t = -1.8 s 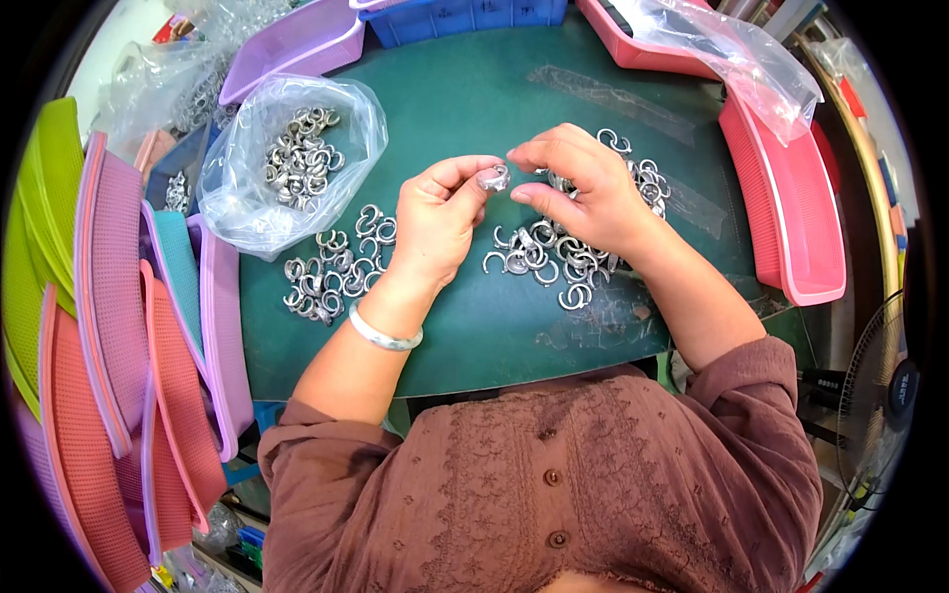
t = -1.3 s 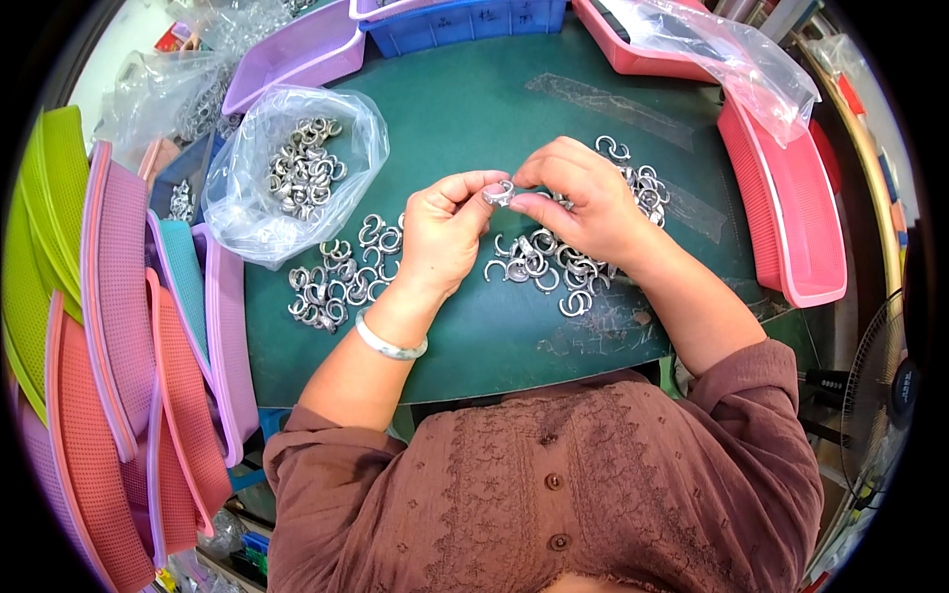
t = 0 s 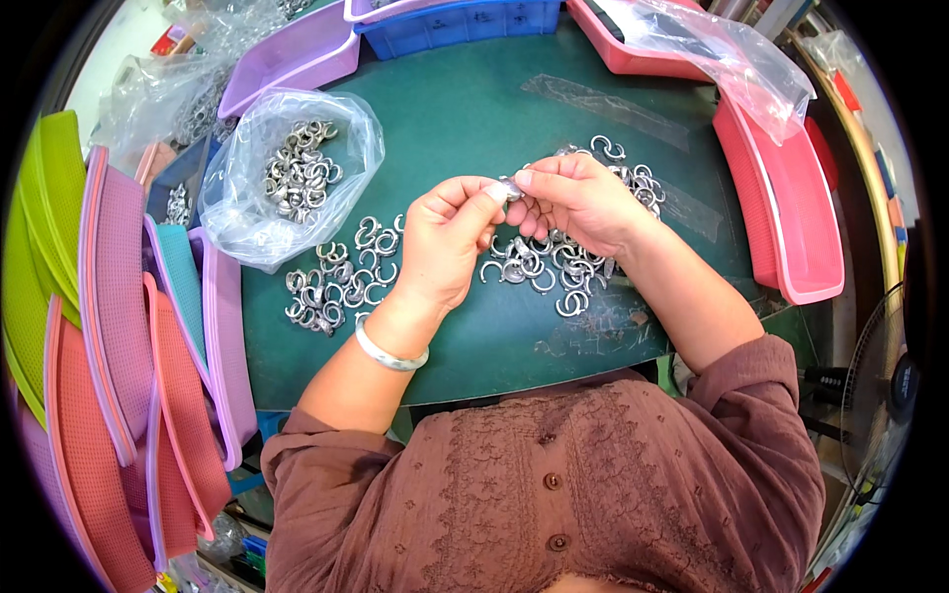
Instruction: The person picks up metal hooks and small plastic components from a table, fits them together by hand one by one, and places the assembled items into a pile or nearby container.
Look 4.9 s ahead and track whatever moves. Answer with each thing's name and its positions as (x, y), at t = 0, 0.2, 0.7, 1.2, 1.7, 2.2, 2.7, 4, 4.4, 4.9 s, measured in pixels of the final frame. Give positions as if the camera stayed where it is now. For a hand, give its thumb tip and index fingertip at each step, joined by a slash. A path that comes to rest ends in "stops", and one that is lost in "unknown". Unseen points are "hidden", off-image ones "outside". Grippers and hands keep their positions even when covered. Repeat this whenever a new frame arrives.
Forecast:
left hand: (496, 189)/(503, 193) (479, 185)/(489, 192) (467, 183)/(478, 196) (476, 181)/(486, 184) (496, 196)/(506, 191) unknown
right hand: (521, 175)/(512, 196) (517, 179)/(511, 202) (512, 192)/(502, 188) (517, 187)/(517, 178) (520, 190)/(513, 173) (522, 189)/(510, 172) (522, 184)/(512, 165) (509, 197)/(497, 181) (508, 200)/(497, 186) (508, 200)/(501, 190)

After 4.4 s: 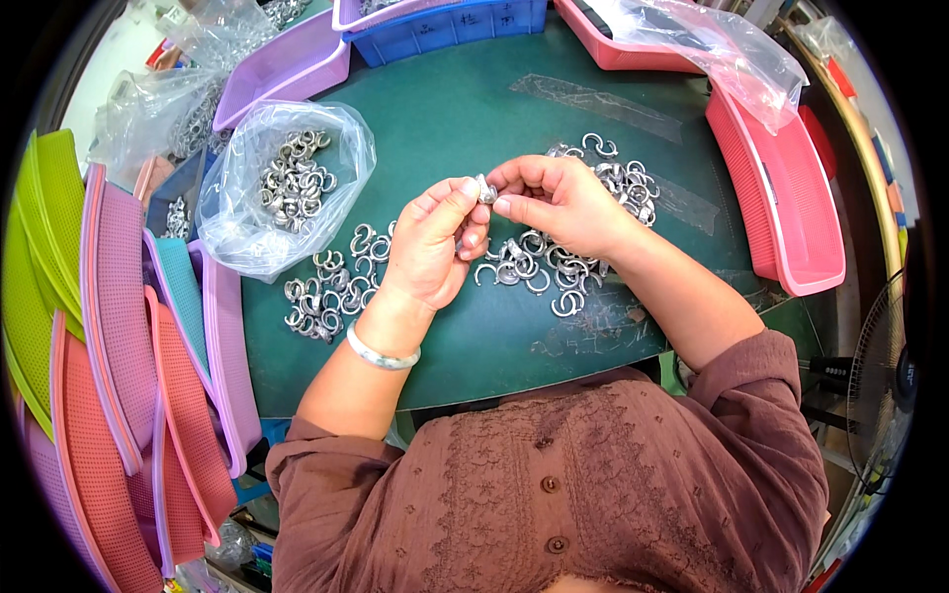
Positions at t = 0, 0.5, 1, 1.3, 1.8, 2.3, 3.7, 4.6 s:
silver C-shaped metal hook: (486, 191) (490, 185) (490, 184) (492, 187) (484, 187) (458, 177) hidden hidden
left hand: (466, 184)/(478, 193) (479, 191)/(482, 190) (485, 193)/(485, 185) (484, 196)/(488, 185) (464, 182)/(481, 177) (434, 168)/(462, 169) (479, 189)/(487, 193) (490, 194)/(493, 184)
right hand: (499, 202)/(488, 189) (499, 202)/(492, 192) (503, 199)/(495, 192) (503, 200)/(492, 194) (500, 204)/(494, 200) (510, 198)/(505, 190) (538, 243)/(526, 218) (513, 192)/(515, 173)

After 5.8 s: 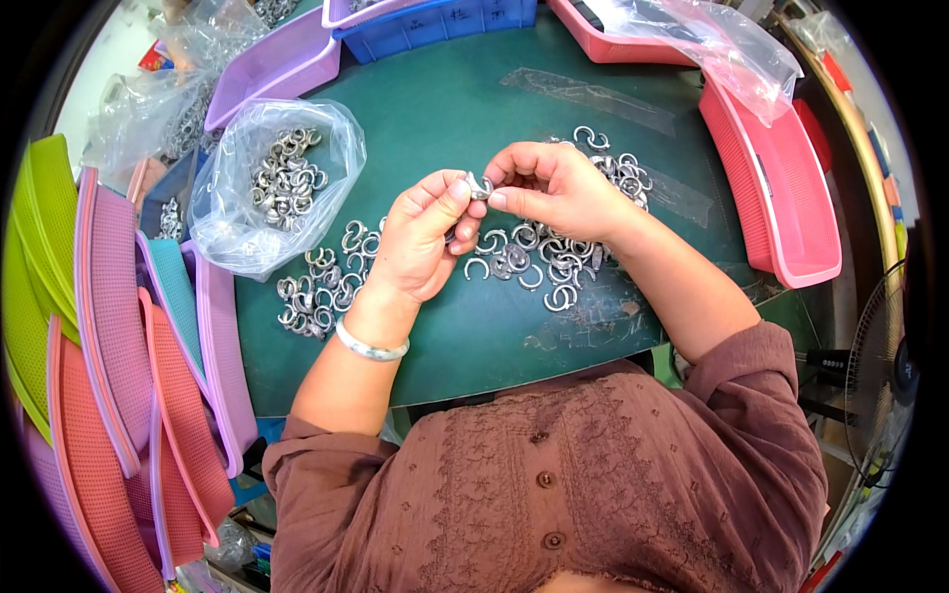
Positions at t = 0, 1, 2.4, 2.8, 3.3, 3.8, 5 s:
silver C-shaped metal hook: (479, 187) (489, 185) (480, 183) (483, 178) (486, 176) (488, 174) (435, 194)
left hand: (457, 183)/(473, 189) (467, 182)/(478, 183) (463, 183)/(477, 164) (465, 184)/(470, 162) (478, 195)/(466, 158) (475, 195)/(458, 150) (428, 165)/(445, 169)
right hand: (495, 198)/(490, 189) (498, 196)/(497, 184) (496, 198)/(494, 173) (498, 193)/(493, 170) (506, 183)/(496, 158) (509, 175)/(500, 150) (509, 221)/(505, 213)

